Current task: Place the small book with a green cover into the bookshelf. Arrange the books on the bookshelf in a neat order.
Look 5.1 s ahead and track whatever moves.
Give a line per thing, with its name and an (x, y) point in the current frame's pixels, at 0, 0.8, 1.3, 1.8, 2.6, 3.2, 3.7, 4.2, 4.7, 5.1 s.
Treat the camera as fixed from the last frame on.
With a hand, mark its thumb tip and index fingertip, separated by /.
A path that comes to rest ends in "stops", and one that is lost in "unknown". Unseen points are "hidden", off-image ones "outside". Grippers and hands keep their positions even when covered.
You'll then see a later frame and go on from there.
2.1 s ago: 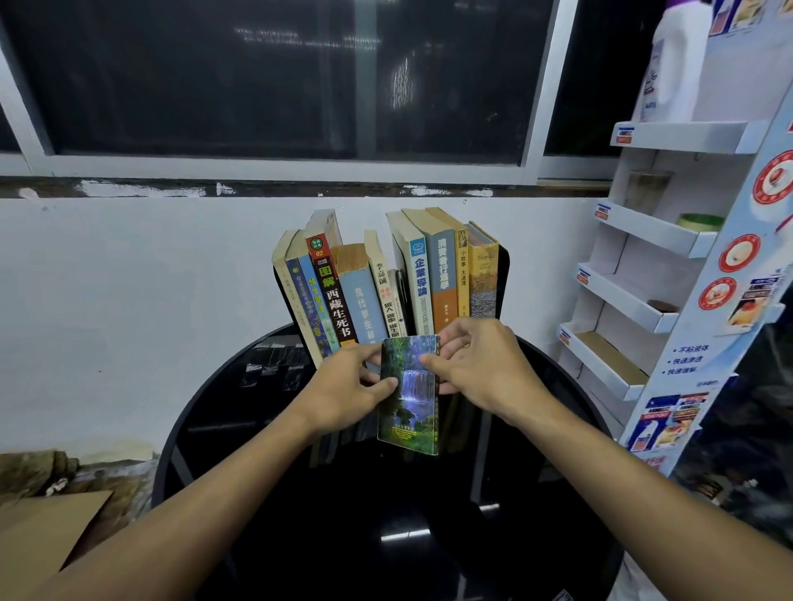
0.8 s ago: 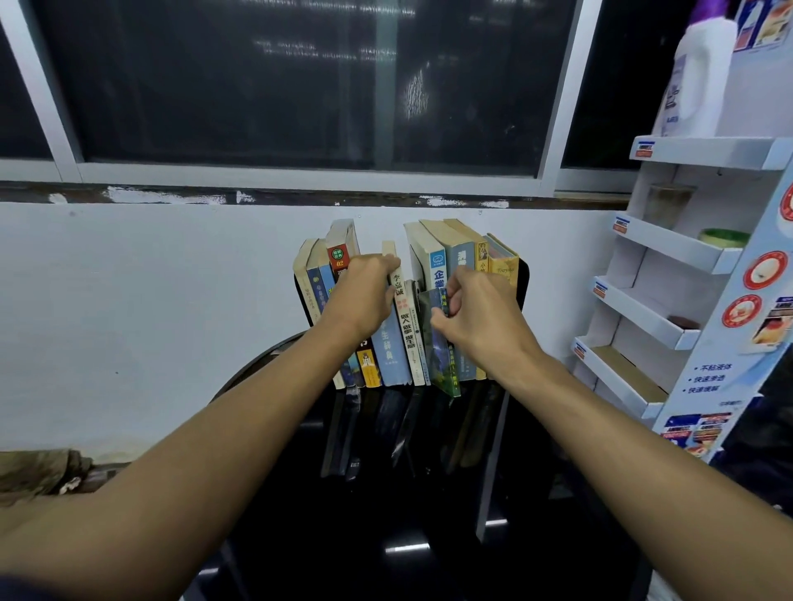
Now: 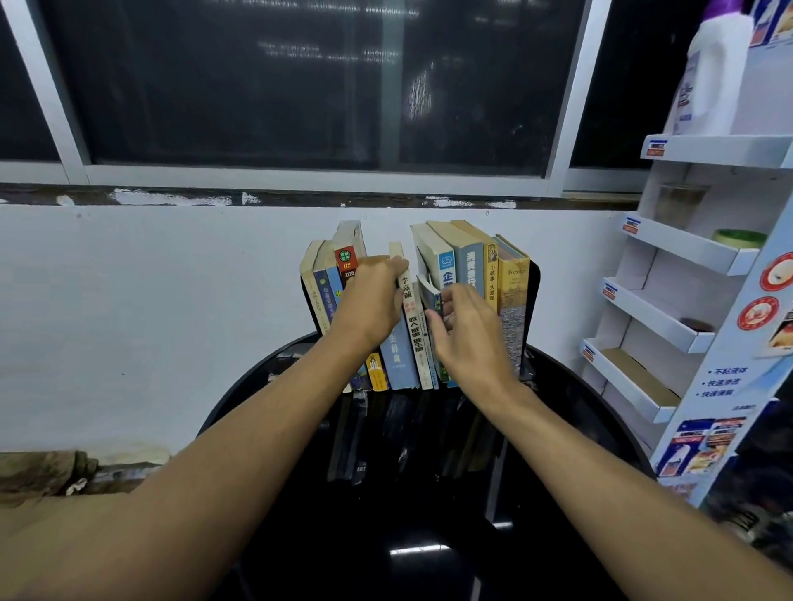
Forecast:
small green book with a waterfall cover: (437, 335) (439, 322) (436, 339) (436, 346) stops
left hand: (392, 290)/(401, 280) (394, 290)/(402, 269) (394, 293)/(404, 279) (395, 290)/(401, 271) (400, 290)/(408, 262) (398, 333)/(382, 274) (373, 362)/(318, 310) (382, 356)/(322, 309) (403, 348)/(342, 311) (402, 346)/(344, 311)
right hand: (430, 308)/(438, 298) (432, 290)/(444, 286) (428, 326)/(432, 303) (436, 332)/(432, 311) (434, 335)/(434, 318) (423, 314)/(421, 290) (337, 282)/(313, 258) (326, 279)/(298, 251) (355, 278)/(332, 257) (355, 281)/(334, 258)

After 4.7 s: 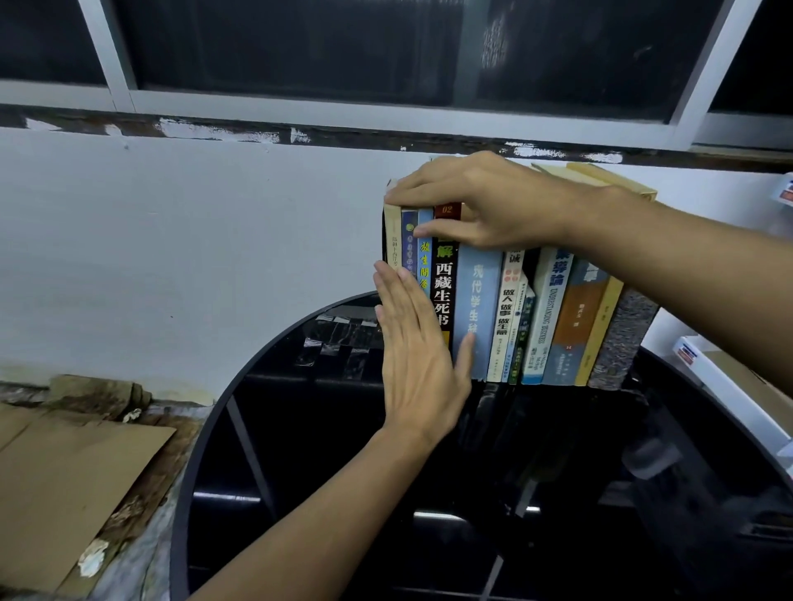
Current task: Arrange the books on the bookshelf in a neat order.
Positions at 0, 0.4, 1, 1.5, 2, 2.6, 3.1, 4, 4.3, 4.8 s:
left hand: (470, 329)/(397, 273) (469, 325)/(398, 273) (453, 322)/(397, 273) (444, 323)/(397, 273) (460, 330)/(411, 271) (462, 326)/(422, 267) (474, 332)/(431, 266) (486, 325)/(428, 264) (498, 327)/(432, 263) (497, 330)/(432, 263)
right hand: (418, 229)/(390, 198) (419, 232)/(393, 199) (413, 233)/(387, 200) (413, 231)/(389, 200) (442, 243)/(403, 174) (457, 250)/(414, 166) (483, 257)/(457, 159) (494, 263)/(465, 224) (492, 264)/(466, 223) (498, 271)/(474, 213)

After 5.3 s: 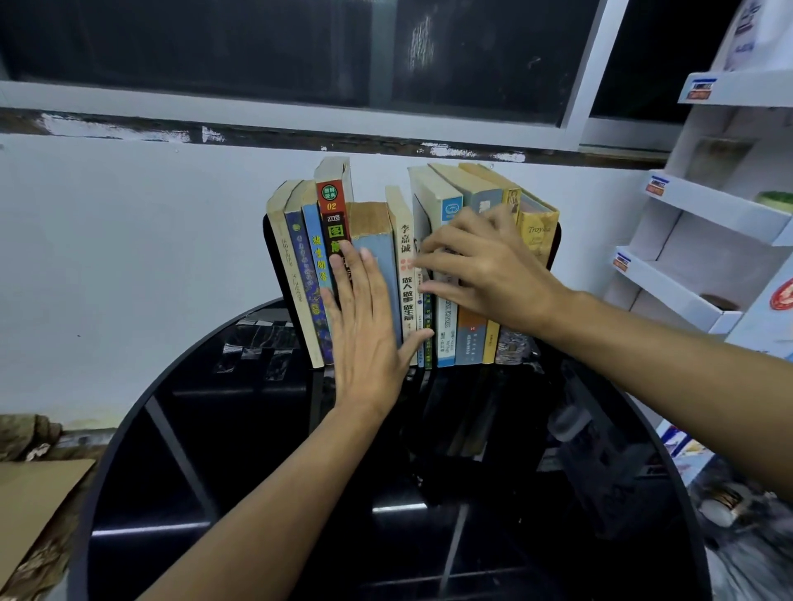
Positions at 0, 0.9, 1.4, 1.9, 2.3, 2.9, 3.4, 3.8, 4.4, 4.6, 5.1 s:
left hand: (434, 325)/(359, 253) (432, 322)/(358, 252) (434, 319)/(364, 251) (462, 318)/(395, 242) (460, 318)/(395, 242) (458, 315)/(395, 241) (473, 323)/(425, 240) (470, 320)/(430, 245) (469, 319)/(429, 243) (495, 318)/(457, 240) (496, 313)/(460, 237)
right hand: (424, 283)/(421, 253) (423, 288)/(420, 268) (433, 292)/(422, 265) (459, 242)/(451, 189) (453, 239)/(450, 190) (455, 239)/(450, 190) (471, 241)/(450, 181) (469, 242)/(453, 182) (484, 242)/(466, 172) (500, 242)/(481, 172) (498, 242)/(479, 174)

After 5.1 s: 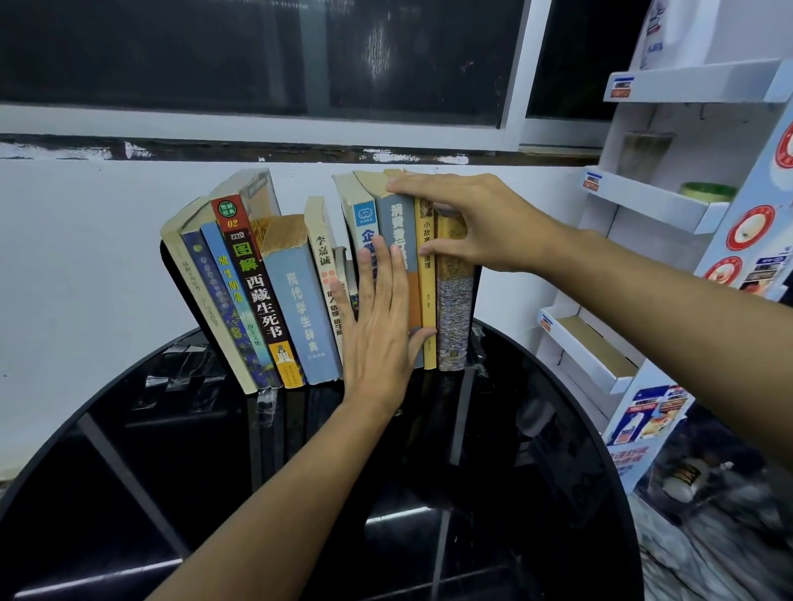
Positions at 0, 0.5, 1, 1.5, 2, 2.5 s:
left hand: (433, 320)/(386, 246) (436, 317)/(387, 246) (456, 336)/(404, 250) (452, 333)/(405, 250) stops
right hand: (423, 249)/(397, 180) (422, 251)/(398, 178) (455, 279)/(437, 192) stops

